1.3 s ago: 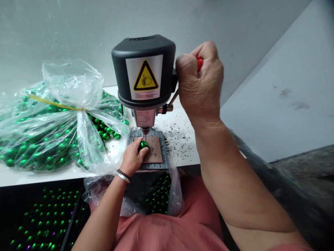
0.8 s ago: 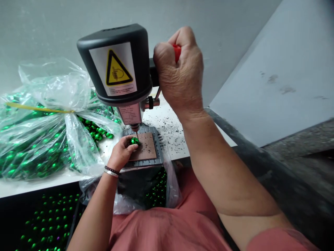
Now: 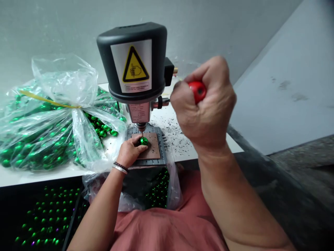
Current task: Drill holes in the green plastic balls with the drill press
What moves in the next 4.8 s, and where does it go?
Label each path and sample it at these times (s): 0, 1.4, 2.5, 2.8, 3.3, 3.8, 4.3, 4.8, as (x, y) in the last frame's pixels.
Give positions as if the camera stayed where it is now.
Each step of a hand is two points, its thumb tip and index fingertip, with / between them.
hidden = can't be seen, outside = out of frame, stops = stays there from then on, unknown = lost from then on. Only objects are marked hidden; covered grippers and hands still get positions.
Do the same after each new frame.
drill press lever with red knob: (196, 91) (187, 128) (195, 87) (196, 90) (195, 92) stops
shiny green plastic ball: hidden hidden hidden (122, 138) (133, 143) (139, 142) stops
left hand: (146, 146)/(143, 136) (147, 146)/(145, 137) (119, 136)/(116, 130) (125, 137)/(119, 133) (138, 145)/(132, 139) (143, 146)/(139, 137) (145, 146)/(143, 136) (142, 142)/(140, 135)
right hand: (183, 84)/(191, 93) (176, 121)/(177, 121) (180, 76)/(183, 84) (181, 80)/(184, 88) (178, 83)/(185, 89) (181, 82)/(188, 92) stops

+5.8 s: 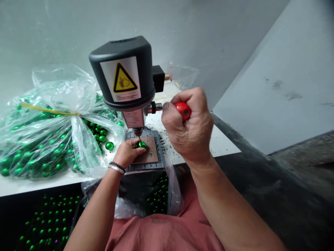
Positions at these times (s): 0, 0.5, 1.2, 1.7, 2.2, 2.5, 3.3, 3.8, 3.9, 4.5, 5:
drill press lever with red knob: (181, 111) (178, 128) (177, 135) (179, 102) (180, 103) (180, 105) (181, 108) stops
shiny green plastic ball: hidden hidden hidden hidden hidden (127, 153) (137, 148) (139, 146) stops
right hand: (168, 104)/(174, 110) (167, 123)/(170, 125) (165, 134)/(169, 133) (166, 95)/(169, 102) (166, 97)/(169, 102) (165, 99)/(170, 103) (166, 100)/(172, 104) stops

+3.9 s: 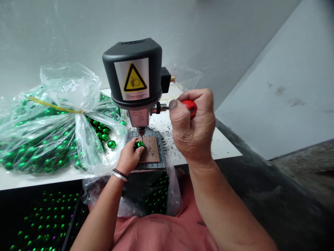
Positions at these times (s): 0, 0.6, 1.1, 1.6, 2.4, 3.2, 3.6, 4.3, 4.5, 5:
drill press lever with red knob: (188, 109) (188, 108) (188, 109) (189, 94) (187, 117) (178, 139) (188, 87) (186, 94) (188, 94) (187, 99)
shiny green plastic ball: (140, 145) (142, 145) (142, 145) (139, 144) (144, 146) (144, 146) (143, 155) hidden hidden hidden
shiny green plastic ball: (112, 145) (112, 145) (112, 145) (112, 145) (112, 145) (112, 145) (112, 145) (117, 150) (119, 151) (125, 157)
shiny green plastic ball: hidden hidden hidden hidden hidden hidden hidden hidden (116, 138) (126, 144)
left hand: (142, 147)/(140, 138) (144, 147)/(143, 140) (145, 149)/(143, 140) (142, 147)/(141, 141) (147, 149)/(146, 141) (147, 149)/(146, 142) (145, 163)/(145, 149) (115, 138)/(111, 133) (118, 140)/(116, 134) (131, 146)/(129, 138)
right hand: (172, 102)/(177, 105) (174, 102)/(179, 105) (173, 102)/(178, 106) (175, 85)/(181, 97) (174, 111)/(179, 116) (170, 133)/(172, 132) (172, 77)/(179, 87) (173, 85)/(177, 93) (175, 87)/(177, 94) (174, 90)/(178, 97)

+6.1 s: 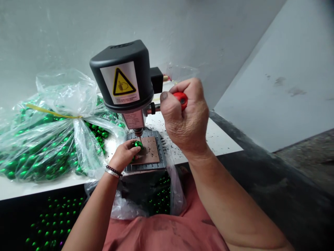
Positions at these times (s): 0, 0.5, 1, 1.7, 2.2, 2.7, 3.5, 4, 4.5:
drill press lever with red knob: (178, 100) (179, 102) (179, 107) (176, 131) (176, 136) (178, 96) (179, 100) (179, 102) (179, 96)
shiny green plastic ball: hidden hidden hidden hidden hidden hidden (130, 153) (137, 148) (142, 147)
left hand: (141, 148)/(140, 142) (142, 148)/(141, 141) (145, 150)/(145, 143) (145, 150)/(145, 143) (145, 151)/(146, 144) (144, 154)/(142, 145) (132, 151)/(131, 147) (140, 150)/(138, 143) (144, 150)/(142, 141)
right hand: (164, 93)/(171, 101) (165, 93)/(172, 102) (166, 101)/(171, 108) (166, 125)/(168, 127) (165, 134)/(168, 131) (165, 90)/(169, 100) (164, 92)/(169, 99) (164, 95)/(172, 102) (164, 87)/(174, 98)

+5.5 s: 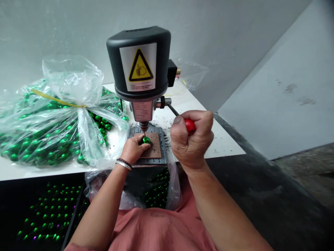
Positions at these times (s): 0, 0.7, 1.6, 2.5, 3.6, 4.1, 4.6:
drill press lever with red knob: (188, 125) (198, 83) (198, 85) (197, 92) (197, 90) (198, 88) (197, 101)
shiny green plastic ball: hidden hidden hidden (113, 128) (138, 138) (143, 141) (145, 141)
left hand: (149, 144)/(148, 135) (147, 148)/(145, 139) (115, 122)/(109, 118) (113, 128)/(113, 128) (141, 141)/(140, 137) (146, 144)/(144, 136) (148, 144)/(146, 135)
right hand: (178, 119)/(179, 121) (185, 73)/(187, 86) (180, 76)/(186, 84) (180, 83)/(186, 91) (183, 79)/(188, 91) (178, 78)/(190, 88) (182, 93)/(188, 102)

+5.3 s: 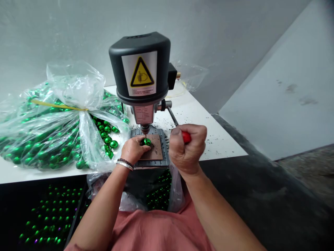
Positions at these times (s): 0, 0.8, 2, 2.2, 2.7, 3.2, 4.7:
drill press lever with red knob: (184, 137) (198, 88) (199, 80) (192, 54) (191, 55) (194, 113) (187, 134)
shiny green plastic ball: hidden (135, 148) (145, 142) (143, 141) (148, 142) stops
left hand: (149, 147)/(148, 138) (138, 143)/(139, 143) (148, 146)/(145, 137) (147, 143)/(145, 136) (151, 147)/(149, 137) (150, 146)/(150, 136) (149, 147)/(147, 137)
right hand: (175, 130)/(178, 130) (183, 80)/(189, 90) (182, 69)/(192, 83) (175, 51)/(189, 65) (173, 48)/(190, 63) (183, 106)/(187, 113) (177, 127)/(179, 127)

